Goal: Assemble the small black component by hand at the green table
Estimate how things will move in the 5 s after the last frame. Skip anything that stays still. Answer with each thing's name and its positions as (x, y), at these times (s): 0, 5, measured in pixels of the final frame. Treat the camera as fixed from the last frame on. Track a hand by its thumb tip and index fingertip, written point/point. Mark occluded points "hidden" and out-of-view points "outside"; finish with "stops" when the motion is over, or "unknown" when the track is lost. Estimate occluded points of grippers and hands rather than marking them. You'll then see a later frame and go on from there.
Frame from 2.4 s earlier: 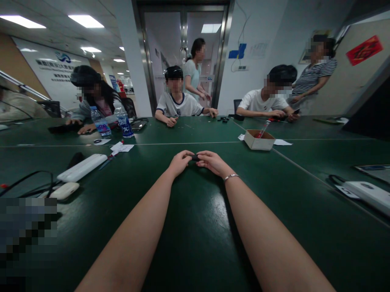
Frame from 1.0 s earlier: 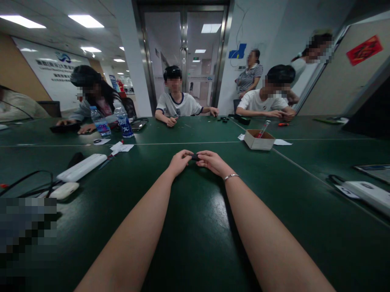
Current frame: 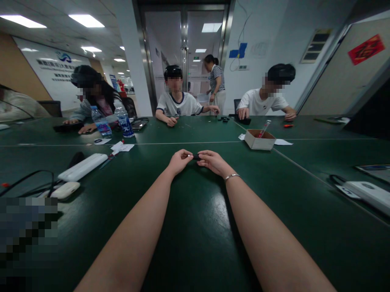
small black component with metal end: (196, 157) (184, 154)
right hand: (198, 157)/(199, 154) (241, 154)/(240, 145)

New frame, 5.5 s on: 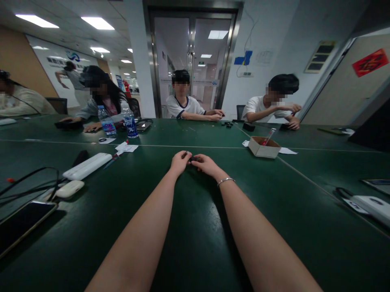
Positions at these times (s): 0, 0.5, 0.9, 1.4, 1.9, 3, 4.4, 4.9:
small black component with metal end: (191, 160) (195, 158) stops
left hand: (192, 153)/(192, 154) (194, 159)/(194, 156) (195, 157)/(195, 157) (193, 155)/(193, 158) (193, 155)/(193, 160) (192, 153)/(192, 164) (195, 155)/(194, 156) (192, 157)/(194, 157)
right hand: (192, 163)/(192, 159) (197, 160)/(197, 155) stops

